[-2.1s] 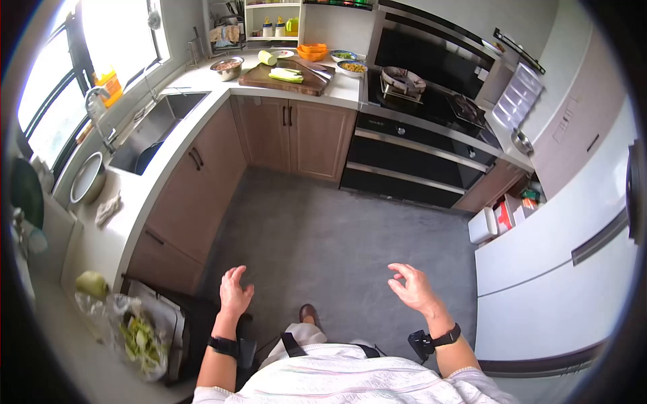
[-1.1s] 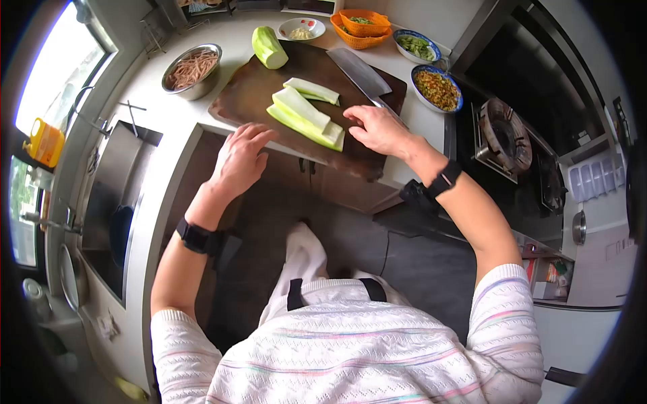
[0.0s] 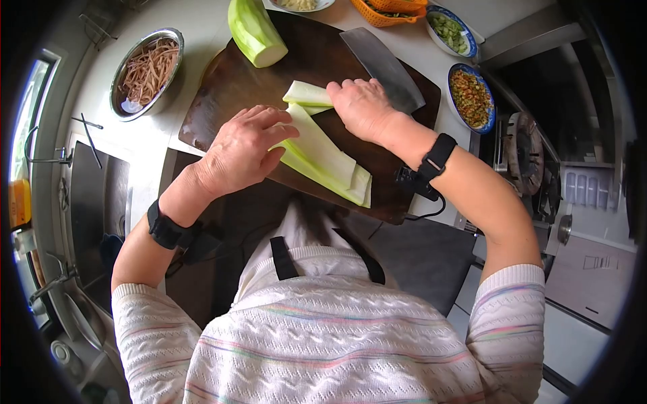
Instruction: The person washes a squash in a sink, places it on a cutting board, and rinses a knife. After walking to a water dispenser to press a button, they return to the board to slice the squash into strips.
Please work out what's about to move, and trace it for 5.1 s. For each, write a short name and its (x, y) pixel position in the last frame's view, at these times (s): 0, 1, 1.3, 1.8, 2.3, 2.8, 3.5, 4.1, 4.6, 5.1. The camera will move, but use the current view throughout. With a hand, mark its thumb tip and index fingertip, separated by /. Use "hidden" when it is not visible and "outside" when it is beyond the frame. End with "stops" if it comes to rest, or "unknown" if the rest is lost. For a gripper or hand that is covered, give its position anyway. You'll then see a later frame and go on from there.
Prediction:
steel cleaver: (387, 75) (387, 75) (387, 75) (387, 75) (387, 75) (387, 75) (391, 84) (442, 135) (409, 151) (406, 147)
stack of long squash slabs: (321, 160) (321, 160) (321, 160) (332, 174) (320, 173) (319, 159) (335, 151) (359, 154) (354, 158) (353, 166)
shorter squash slab: (313, 96) (338, 139) (339, 132) (336, 156) (334, 151) (349, 80) (328, 80) stops
left hand: (273, 151)/(292, 133) (302, 141)/(341, 117) (294, 135)/(319, 117) (314, 163)/(340, 135) (322, 159)/(342, 139) (343, 94)/(348, 66) (323, 159)/(358, 141) (372, 170)/(367, 135) (373, 167)/(371, 134) (377, 169)/(373, 139)
right hand: (345, 103)/(340, 93) (340, 152)/(334, 159) (343, 138)/(340, 160) (360, 177)/(360, 165) (357, 202)/(369, 171) (357, 203)/(365, 170) (420, 155)/(424, 125) (477, 206)/(470, 174) (456, 218)/(447, 187) (448, 197)/(445, 183)

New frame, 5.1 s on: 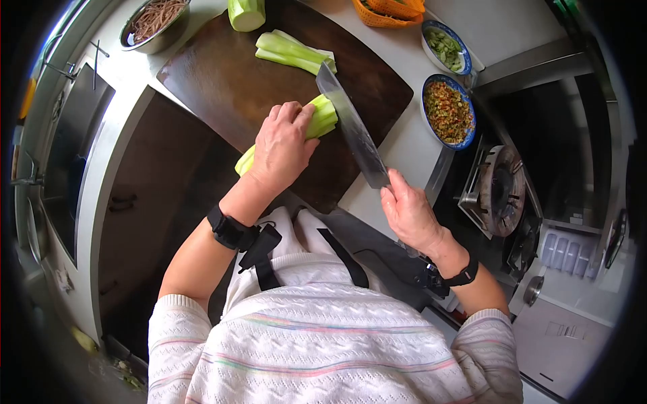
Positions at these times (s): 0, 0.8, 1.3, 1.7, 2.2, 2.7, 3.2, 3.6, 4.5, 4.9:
steel cleaver: (355, 133) (359, 125) (350, 123) (344, 123) (343, 125) (337, 125) (333, 126) (337, 117) (322, 131) (321, 122)
stack of long squash slabs: (289, 133) (285, 137) (284, 138) stops
left hand: (311, 141)/(311, 107) (314, 134)/(318, 116) (314, 135)/(315, 118) (315, 135)/(316, 119) (304, 142)/(305, 123) (302, 143)/(305, 126) (303, 145)/(305, 128) (301, 144)/(305, 129) (291, 146)/(293, 134) (293, 149)/(294, 136)
right hand: (384, 191)/(385, 175) (390, 181)/(396, 174) (386, 175)/(393, 172) (378, 174)/(385, 169) (378, 171)/(385, 168) (373, 168)/(379, 167) (367, 172)/(376, 169) (371, 172)/(380, 172) (361, 171)/(371, 169) (360, 175)/(370, 173)

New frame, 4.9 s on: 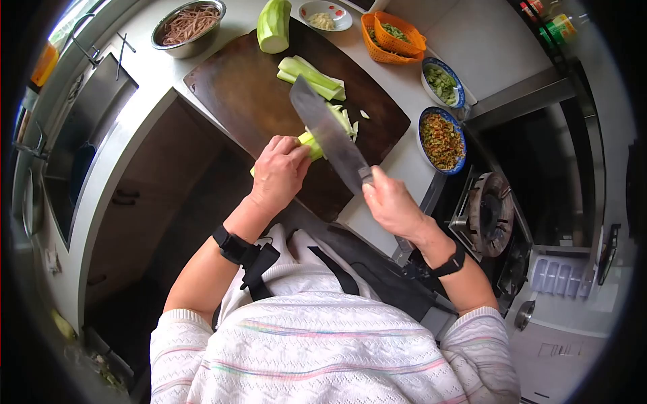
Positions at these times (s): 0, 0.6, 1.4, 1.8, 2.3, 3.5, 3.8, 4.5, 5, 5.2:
steel cleaver: (333, 139) (328, 145) (319, 149) (320, 150) (311, 153) (332, 148) (326, 147) (324, 143) (319, 143) (314, 145)
left hand: (306, 160)/(309, 149) (294, 167)/(298, 152) (293, 169)/(296, 154) (290, 171)/(292, 154) (289, 174)/(291, 157) (293, 169)/(300, 146) (292, 166)/(295, 152) (292, 166)/(295, 153) unknown
right hand: (364, 186)/(372, 186) (359, 186)/(367, 186) (351, 190)/(360, 189) (354, 191)/(363, 190) (343, 194)/(353, 192) (361, 188)/(370, 187) (358, 185)/(366, 186) (359, 184)/(368, 184) (350, 185)/(360, 185) (348, 185)/(357, 185)

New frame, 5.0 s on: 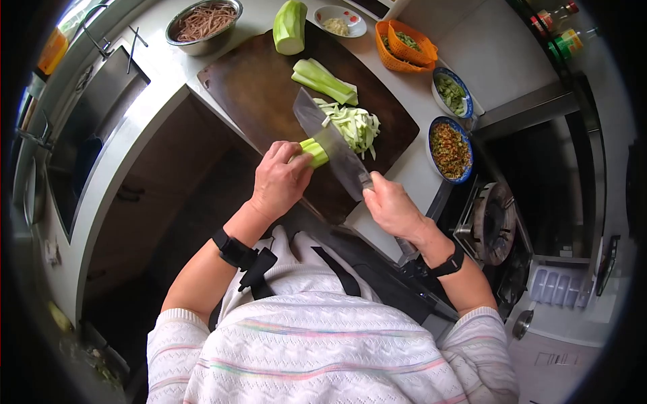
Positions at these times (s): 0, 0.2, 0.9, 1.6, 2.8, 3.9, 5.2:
steel cleaver: (335, 148) (330, 150) (327, 148) (327, 147) (312, 153) stops
stack of long squash slabs: (309, 154) (308, 154) (304, 156) hidden (295, 158) (291, 159) (287, 159)
right hand: (364, 191)/(373, 191) (361, 191)/(370, 191) (359, 191)/(367, 191) (357, 193)/(366, 193) (348, 193)/(356, 192) stops

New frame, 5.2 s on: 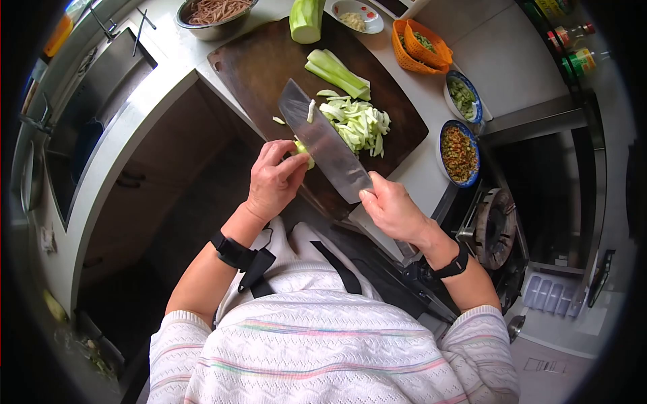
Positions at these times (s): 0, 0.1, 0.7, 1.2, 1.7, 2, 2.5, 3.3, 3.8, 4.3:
steel cleaver: (327, 146) (328, 149) (326, 146) (322, 157) (327, 157) (335, 154) (336, 154) (326, 154) (323, 157) (331, 162)
left hand: (302, 165)/(307, 156) (302, 164)/(306, 156) (299, 166)/(304, 157) (301, 165)/(305, 156) (303, 163)/(305, 155) (301, 159)/(304, 153) (299, 156)/(303, 151) (294, 172)/(296, 163) (295, 170)/(296, 163) (304, 164)/(307, 158)

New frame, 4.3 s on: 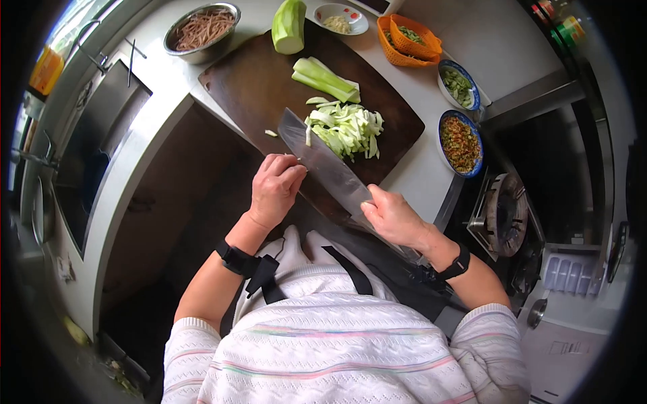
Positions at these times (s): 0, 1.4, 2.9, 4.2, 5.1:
steel cleaver: (328, 170) (300, 158) (320, 130) (314, 127) (310, 125)
shorter squash slab: (326, 80) (255, 60) (275, 115) (269, 116) (266, 116)
left hand: (302, 174)/(304, 168) (249, 76)/(257, 58) (297, 132)/(302, 107) (291, 128)/(290, 122) (289, 128)/(289, 121)
right hand: (363, 204)/(374, 203) (337, 198)/(346, 198) (328, 183)/(337, 185) (330, 175)/(339, 176) (326, 174)/(336, 177)

